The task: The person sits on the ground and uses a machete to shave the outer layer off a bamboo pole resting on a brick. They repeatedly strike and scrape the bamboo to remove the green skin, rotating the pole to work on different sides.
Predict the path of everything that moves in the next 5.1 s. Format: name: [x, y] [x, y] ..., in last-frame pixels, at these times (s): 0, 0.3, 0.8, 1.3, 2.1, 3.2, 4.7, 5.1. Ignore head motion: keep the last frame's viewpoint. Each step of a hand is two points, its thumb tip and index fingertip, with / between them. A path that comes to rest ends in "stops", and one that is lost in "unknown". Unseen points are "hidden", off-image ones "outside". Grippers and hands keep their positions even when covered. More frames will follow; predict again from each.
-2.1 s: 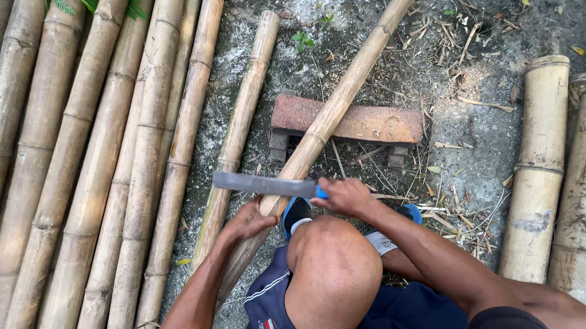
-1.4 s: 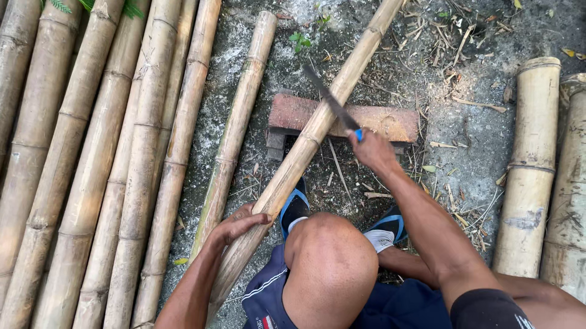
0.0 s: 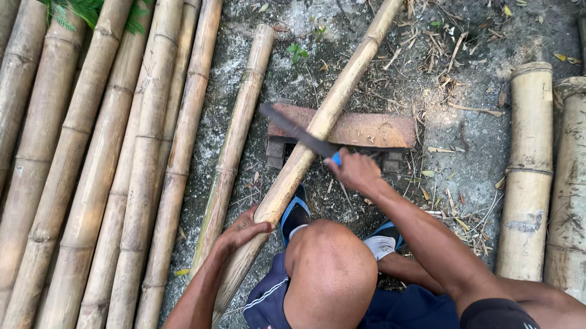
machete with blue handle: [305, 138] [309, 138] [347, 105] [270, 184] [314, 135] [283, 173] [352, 118] [343, 130]
long pale bamboo pole: [301, 157] [304, 159] [304, 157] [300, 158] [304, 156] [303, 157] [300, 166] [315, 151]
left hand: [271, 228]/[264, 205] [274, 224]/[270, 203] [271, 228]/[268, 206] [278, 224]/[257, 198] [278, 225]/[264, 205] [276, 224]/[271, 211] [261, 224]/[273, 232] [302, 191]/[287, 160]
right hand: [324, 163]/[341, 161] [327, 165]/[343, 163] [356, 137]/[371, 144] [310, 193]/[327, 185] [334, 162]/[350, 164] [318, 190]/[336, 184] [352, 154]/[363, 161] [352, 171]/[369, 167]

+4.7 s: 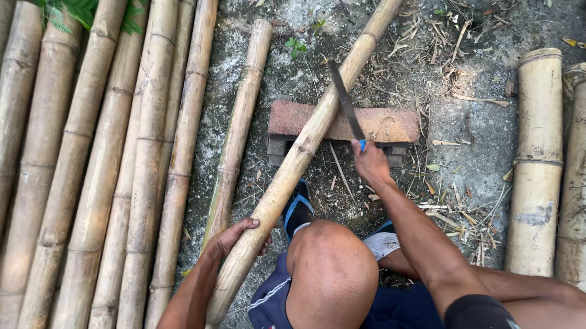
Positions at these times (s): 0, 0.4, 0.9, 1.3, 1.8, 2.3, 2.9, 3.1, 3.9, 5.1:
machete with blue handle: [348, 109] [340, 122] [346, 124] [347, 117] [282, 160] [296, 149] [350, 116] [287, 189] [342, 114] [325, 103]
long pale bamboo pole: [298, 160] [312, 144] [306, 160] [282, 172] [280, 184] [279, 192] [280, 199] [283, 190] [270, 184] [272, 187]
left hand: [260, 221]/[273, 228] [300, 186]/[284, 155] [303, 188]/[282, 157] [274, 226]/[252, 187] [272, 226]/[255, 198] [272, 229]/[258, 202] [270, 236]/[256, 211] [271, 234]/[255, 206] [264, 224]/[242, 192] [269, 219]/[246, 202]
right hand: [349, 145]/[362, 153] [350, 163]/[368, 159] [357, 169]/[372, 159] [363, 160]/[377, 148] [323, 165]/[338, 155] [324, 176]/[339, 168] [361, 147]/[380, 149] [328, 192]/[342, 180] [361, 149]/[378, 144] [333, 135]/[351, 139]

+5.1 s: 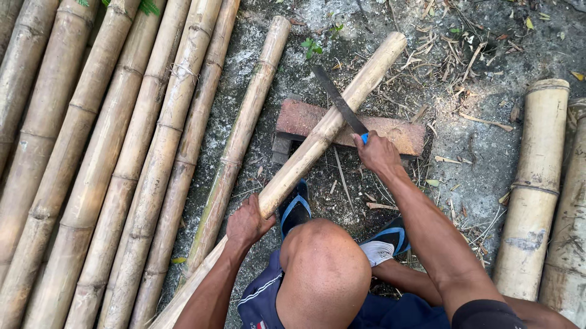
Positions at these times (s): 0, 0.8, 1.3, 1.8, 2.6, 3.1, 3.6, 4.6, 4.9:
machete with blue handle: [343, 108] [275, 180] [275, 176] [338, 107] [277, 179] [289, 158] [355, 109] [291, 161] [301, 139]
left hand: [273, 217]/[252, 197] [270, 217]/[257, 194] [272, 216]/[264, 198] [274, 214]/[257, 183] [274, 214]/[255, 193] [271, 214]/[254, 194] [270, 216]/[254, 188] [271, 214]/[253, 191] [271, 213]/[256, 194]
right hand: [348, 140]/[363, 146] [312, 187]/[329, 180] [309, 191]/[326, 180] [346, 138]/[363, 141] [314, 192]/[331, 182] [318, 181]/[337, 172] [366, 141]/[381, 147] [322, 174]/[339, 171] [322, 166]/[340, 165]

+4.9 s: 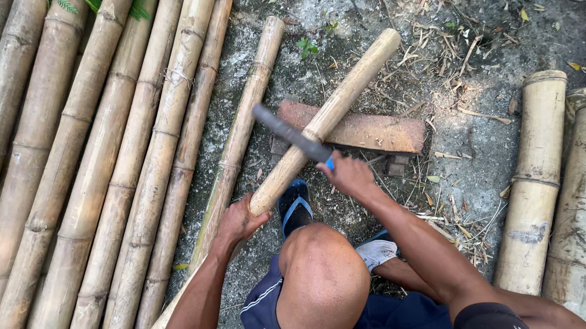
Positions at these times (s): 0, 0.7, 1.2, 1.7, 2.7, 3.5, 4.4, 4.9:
machete with blue handle: [298, 139] [324, 118] [348, 97] [346, 97] [326, 111] [289, 145] [343, 103] [276, 165]
right hand: [320, 167]/[338, 164] [335, 148]/[353, 150] [349, 133]/[364, 141] [347, 134]/[361, 145] [337, 145]/[355, 145] [317, 172]/[334, 164] [356, 132]/[369, 137] [307, 185]/[324, 176]

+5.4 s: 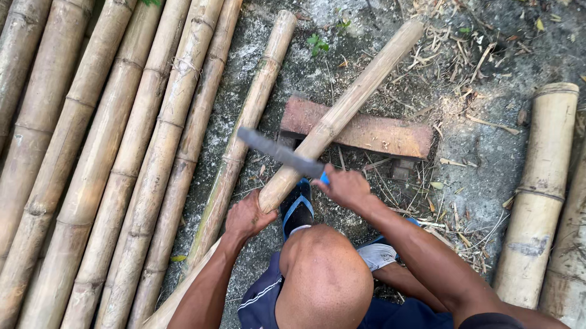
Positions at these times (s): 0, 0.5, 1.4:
machete with blue handle: [287, 157] [293, 146] [366, 165]
right hand: [317, 181]/[334, 172] [319, 171]/[336, 166] [351, 191]/[361, 196]

